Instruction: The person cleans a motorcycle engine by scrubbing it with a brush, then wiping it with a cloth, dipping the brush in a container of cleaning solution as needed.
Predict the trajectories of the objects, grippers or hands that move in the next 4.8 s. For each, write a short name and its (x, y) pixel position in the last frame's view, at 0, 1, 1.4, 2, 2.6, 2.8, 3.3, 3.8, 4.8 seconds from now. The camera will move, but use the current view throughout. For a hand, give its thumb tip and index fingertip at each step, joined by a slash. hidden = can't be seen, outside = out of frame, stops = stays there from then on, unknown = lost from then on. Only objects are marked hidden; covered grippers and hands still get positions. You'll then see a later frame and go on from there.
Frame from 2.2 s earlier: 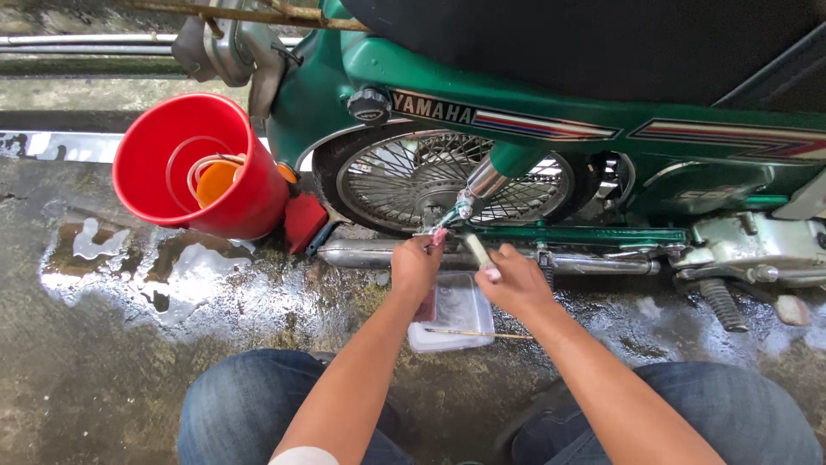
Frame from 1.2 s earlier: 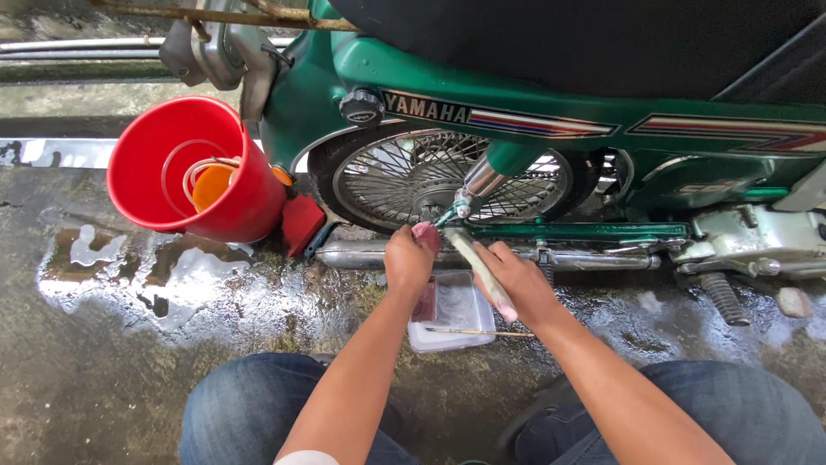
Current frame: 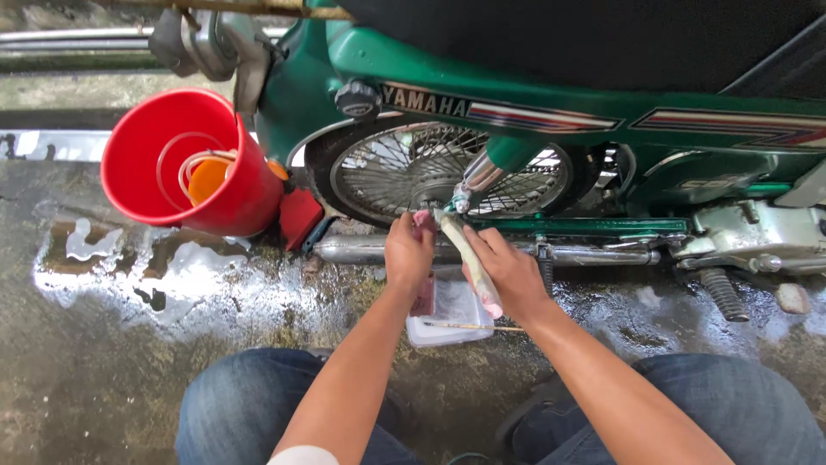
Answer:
white scrub brush with pink tip: (470, 262) (462, 262) (464, 263) (520, 252) (533, 242) (524, 246) (537, 237) (541, 234) (504, 251)
small pink cloth: (423, 221) (424, 217) (425, 217) (439, 227) (466, 223) (467, 224) (480, 220) (482, 220) (462, 228)
left hand: (426, 232)/(419, 225) (426, 230)/(419, 223) (430, 231)/(421, 225) (447, 235)/(438, 235) (474, 231)/(464, 232) (476, 231)/(468, 229) (486, 232)/(479, 225) (487, 231)/(482, 224) (463, 239)/(459, 238)
right hand: (472, 264)/(463, 228) (458, 255)/(450, 221) (466, 258)/(453, 221) (510, 262)/(514, 231) (520, 244)/(538, 206) (509, 250)/(514, 208) (524, 243)/(541, 212) (528, 242)/(547, 210) (483, 252)/(488, 220)

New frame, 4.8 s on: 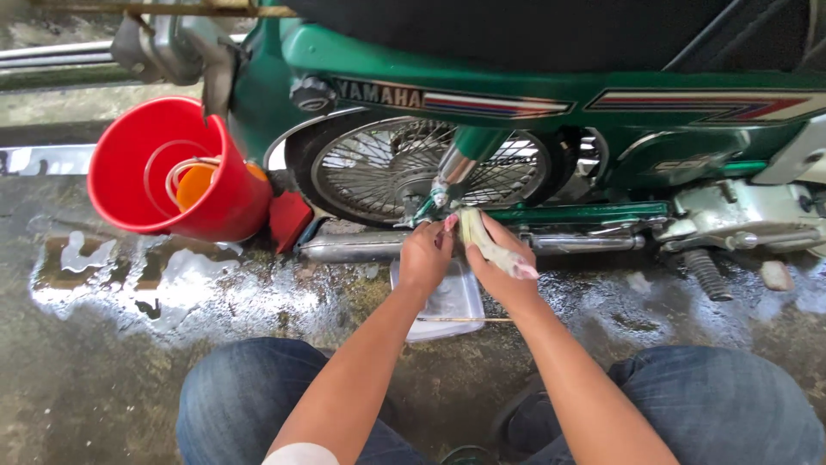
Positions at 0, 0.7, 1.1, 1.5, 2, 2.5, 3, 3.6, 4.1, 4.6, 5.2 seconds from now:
white scrub brush with pink tip: (489, 244) (466, 282) (450, 283) (443, 290) (446, 291) (471, 239) (453, 241) (489, 213) (506, 199) (516, 188) (521, 201)
small pink cloth: (449, 223) (431, 297) (421, 296) (421, 294) (422, 286) (430, 241) (420, 229) (422, 220) (429, 221) (419, 216) (411, 196)
left hand: (450, 234)/(447, 233) (435, 304)/(428, 303) (428, 295)/(422, 306) (422, 291)/(419, 302) (427, 283)/(424, 295) (433, 243)/(425, 252) (431, 236)/(424, 242) (436, 228)/(428, 232) (435, 231)/(430, 227) (424, 226)/(414, 214) (421, 213)/(407, 205)
right hand: (468, 246)/(473, 214) (457, 288)/(462, 278) (451, 289)/(447, 283) (452, 297)/(446, 290) (453, 291)/(449, 280) (493, 250)/(482, 233) (462, 255)/(453, 243) (478, 222)/(474, 203) (481, 211)/(504, 214) (499, 198)/(517, 213) (482, 207)/(490, 207)

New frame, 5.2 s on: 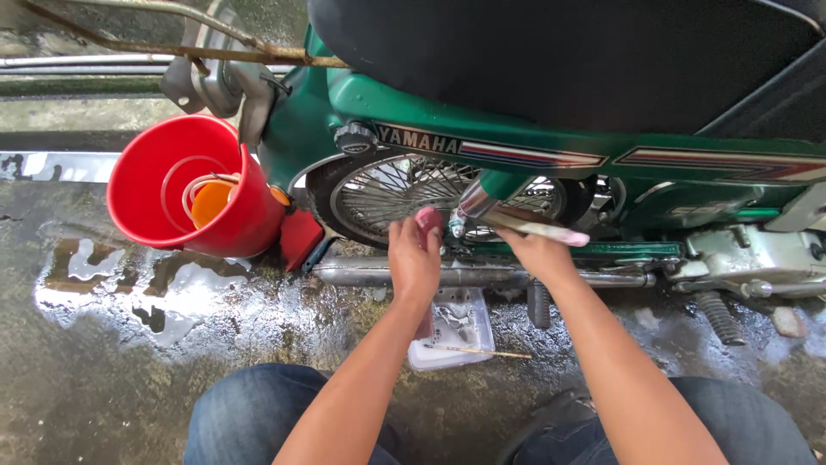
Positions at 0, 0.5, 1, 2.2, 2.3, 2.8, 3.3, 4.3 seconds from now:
small pink cloth: (427, 218) (438, 222) stops
left hand: (437, 235)/(423, 227) (440, 239)/(436, 220) stops
right hand: (495, 232)/(503, 231) (513, 239)/(514, 230) (520, 249)/(514, 233) (521, 237)/(533, 239) (498, 230)/(503, 216) (489, 221)/(503, 233) (510, 227)/(515, 232) (524, 242)/(523, 230)

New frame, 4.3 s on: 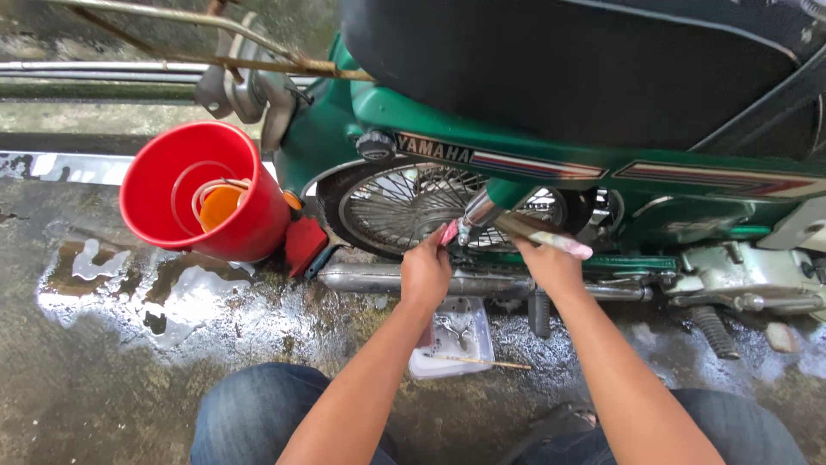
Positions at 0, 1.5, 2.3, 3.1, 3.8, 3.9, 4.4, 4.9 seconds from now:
white scrub brush with pink tip: (542, 235) (539, 267) (527, 258) (522, 268) (520, 271) (522, 271) (526, 275) (521, 271)
small pink cloth: (449, 232) (456, 250) (453, 237) (482, 211) (483, 211) (484, 213) (494, 209) (486, 218)
left hand: (441, 253)/(445, 228) (454, 270)/(450, 252) (450, 256)/(446, 240) (486, 229)/(480, 215) (479, 232)/(481, 218) (482, 235)/(485, 220) (498, 232)/(508, 214) (489, 237)/(487, 227)
right hand: (526, 251)/(524, 239) (523, 281)/(522, 252) (515, 265)/(508, 249) (508, 274)/(499, 259) stops

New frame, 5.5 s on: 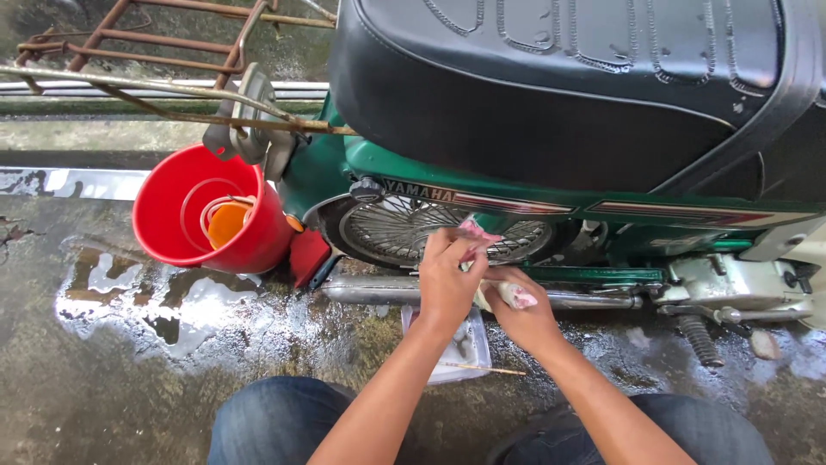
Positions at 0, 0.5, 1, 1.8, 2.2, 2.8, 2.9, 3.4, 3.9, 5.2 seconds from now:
small pink cloth: (476, 234) (473, 234) (455, 236) (456, 233) (460, 227) (464, 229) (461, 233) (476, 233) (473, 234) (459, 227)
left hand: (480, 252)/(485, 248) (477, 251)/(479, 250) (459, 253)/(450, 247) (455, 253)/(449, 246) (460, 246)/(459, 238) (468, 245)/(458, 237) (463, 246)/(454, 242) (486, 244)/(476, 238) (476, 248)/(468, 243) (446, 237)/(454, 223)

